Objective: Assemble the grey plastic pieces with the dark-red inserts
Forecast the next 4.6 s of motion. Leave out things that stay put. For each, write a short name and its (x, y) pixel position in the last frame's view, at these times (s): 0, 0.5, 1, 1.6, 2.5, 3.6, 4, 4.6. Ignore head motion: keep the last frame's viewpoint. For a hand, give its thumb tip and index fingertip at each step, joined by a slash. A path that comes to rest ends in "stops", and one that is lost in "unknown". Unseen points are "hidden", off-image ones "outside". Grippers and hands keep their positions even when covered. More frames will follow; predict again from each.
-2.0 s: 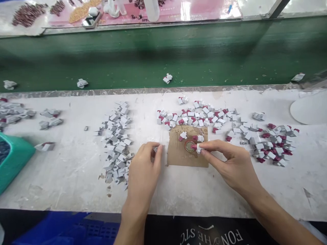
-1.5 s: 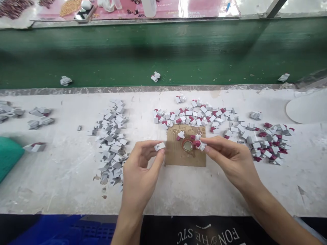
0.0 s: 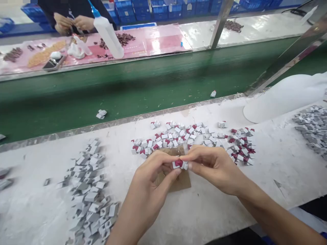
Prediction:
grey plastic piece: (175, 165) (194, 110) (185, 94) (114, 122) stops
grey piece with dark-red insert: (182, 164) (199, 111) (186, 94) (117, 118) stops
grey plastic piece: hidden hidden hidden hidden (138, 177) (160, 175) (164, 178) (173, 111)
grey piece with dark-red insert: (213, 94) (213, 94) (198, 96) (207, 153) (179, 177) (170, 173) (172, 176) (174, 111)
grey piece with dark-red insert: hidden hidden hidden (240, 88) (240, 88) (240, 88) (240, 88) (205, 93)
left hand: (179, 167)/(184, 163) (190, 123)/(189, 120) (182, 98)/(181, 98) (123, 167)/(122, 162) (139, 176)/(140, 171) (173, 168)/(175, 161) (177, 170)/(178, 165) (171, 114)/(171, 111)
right hand: (185, 163)/(175, 163) (193, 118)/(187, 118) (195, 99)/(193, 96) (208, 156)/(204, 148) (184, 172)/(181, 168) (178, 166)/(175, 158) (178, 170)/(173, 164) (205, 97)/(200, 90)

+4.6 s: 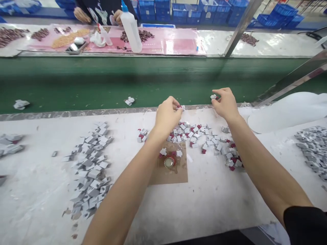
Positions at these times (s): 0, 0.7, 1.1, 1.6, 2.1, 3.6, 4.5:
grey plastic piece: (181, 108) (50, 124) stops
grey piece with dark-red insert: (182, 108) (54, 123) stops
grey plastic piece: hidden hidden (100, 173) (129, 164) (139, 165) (161, 159) (170, 118)
grey piece with dark-red insert: (214, 97) (202, 152) (201, 168) (197, 163) (177, 164) (164, 160) (173, 116)
left hand: (178, 111)/(179, 109) (154, 137)/(160, 133) (106, 167)/(101, 168) (131, 169)/(131, 165) (140, 167)/(140, 164) (173, 159)/(174, 154) (174, 120)/(176, 117)
right hand: (212, 101)/(208, 94) (202, 154)/(204, 151) (203, 173)/(202, 167) (202, 167)/(200, 158) (186, 165)/(181, 160) (178, 155)/(176, 150) (193, 113)/(188, 107)

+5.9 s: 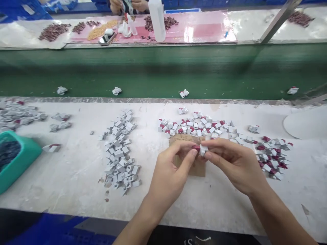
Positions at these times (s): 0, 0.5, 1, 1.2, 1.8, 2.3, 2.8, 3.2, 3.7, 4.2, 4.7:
grey plastic piece: hidden (133, 171) (149, 168) (167, 164) (177, 154) (189, 151) (192, 153) (206, 126) (208, 90) (192, 91) (192, 91)
grey piece with dark-red insert: (201, 150) (213, 160) (202, 157) (195, 158) (197, 155) (201, 150) (198, 153) (212, 128) (210, 89) (195, 89) (195, 89)
grey piece with dark-red insert: (293, 91) (293, 91) (293, 91) (293, 91) (293, 91) (293, 91) (293, 91) (293, 91) (224, 88) (225, 147) (211, 164)
left hand: (197, 150)/(201, 149) (135, 173)/(133, 165) (150, 169)/(151, 165) (167, 165)/(167, 163) (183, 155)/(182, 151) (196, 153)/(196, 147) (198, 155)/(200, 152) (203, 132)/(209, 131) (206, 91)/(206, 89) (160, 140)/(161, 133) (134, 143)/(133, 143)
right hand: (204, 153)/(199, 145) (217, 164)/(215, 158) (207, 160)/(204, 154) (202, 159)/(196, 155) (202, 156)/(199, 151) (205, 149)/(203, 145) (201, 154)/(199, 150) (209, 132)/(204, 127) (222, 90)/(222, 88) (222, 143)/(223, 145) (215, 161)/(212, 162)

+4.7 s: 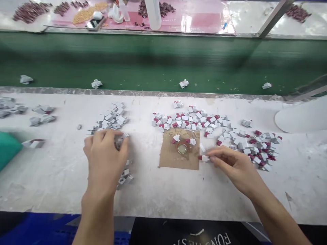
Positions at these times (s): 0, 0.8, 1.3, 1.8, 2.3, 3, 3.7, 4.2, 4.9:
grey plastic piece: (120, 142) (157, 147) (166, 149) (169, 147) (182, 147) (189, 123) (186, 84) (112, 84) (112, 84)
grey piece with dark-red insert: (204, 158) (204, 153) (183, 151) (185, 150) (191, 148) (195, 125) (188, 83) (115, 82) (115, 82)
grey plastic piece: hidden hidden hidden hidden hidden hidden hidden (118, 152) (150, 151)
grey piece with dark-red insert: (267, 86) (267, 86) (267, 86) (267, 86) (267, 86) (267, 86) (213, 108) (215, 154) (213, 152)
left hand: (124, 138)/(124, 138) (160, 149)/(159, 144) (170, 151)/(171, 146) (177, 150)/(177, 144) (192, 149)/(195, 144) (188, 125)/(193, 124) (184, 92)/(184, 87) (124, 147)/(119, 144) (151, 152)/(154, 149)
right hand: (208, 156)/(205, 156) (207, 153)/(205, 149) (193, 152)/(184, 151) (195, 149)/(191, 145) (198, 147)/(199, 142) (201, 118)/(197, 112) (208, 110)/(206, 105) (219, 156)/(215, 152) (218, 156)/(216, 158)

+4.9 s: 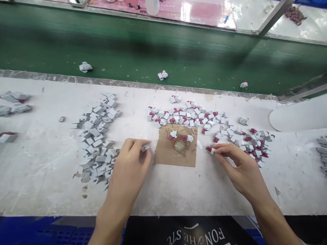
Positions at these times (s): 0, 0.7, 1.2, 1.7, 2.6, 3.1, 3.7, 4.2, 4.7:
grey plastic piece: (145, 148) (159, 148) (167, 145) (186, 143) (190, 147) (179, 96) (176, 76) (160, 77) (160, 77)
grey piece with dark-red insert: (211, 150) (189, 148) (183, 147) (196, 145) (195, 149) (185, 95) (179, 75) (164, 75) (164, 75)
grey piece with dark-red insert: (244, 85) (244, 85) (244, 85) (244, 85) (244, 85) (244, 85) (212, 75) (225, 113) (213, 179)
left hand: (146, 149)/(149, 145) (160, 151)/(162, 145) (167, 149)/(169, 143) (188, 148)/(192, 142) (191, 150)/(196, 147) (179, 98)/(181, 95) (177, 76)/(174, 71) (204, 108)/(206, 106) (130, 187)/(130, 177)
right hand: (216, 153)/(213, 155) (199, 150)/(189, 150) (192, 148)/(183, 148) (201, 145)/(197, 140) (199, 150)/(195, 147) (189, 98)/(182, 89) (207, 71)/(206, 71) (216, 110)/(210, 103) (216, 177)/(210, 166)

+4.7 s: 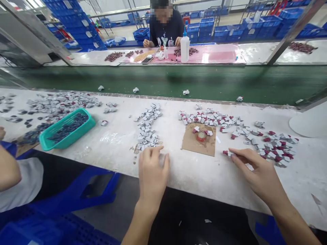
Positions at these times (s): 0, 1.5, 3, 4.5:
grey plastic piece: hidden (182, 149) (189, 132) (171, 107)
grey piece with dark-red insert: (228, 154) (207, 132) (212, 126) (173, 101)
left hand: (166, 154)/(166, 149) (184, 150)/(182, 149) (194, 133)/(191, 132) (175, 107)/(174, 106)
right hand: (232, 156)/(227, 152) (210, 136)/(206, 133) (214, 131)/(212, 130) (183, 98)/(178, 95)

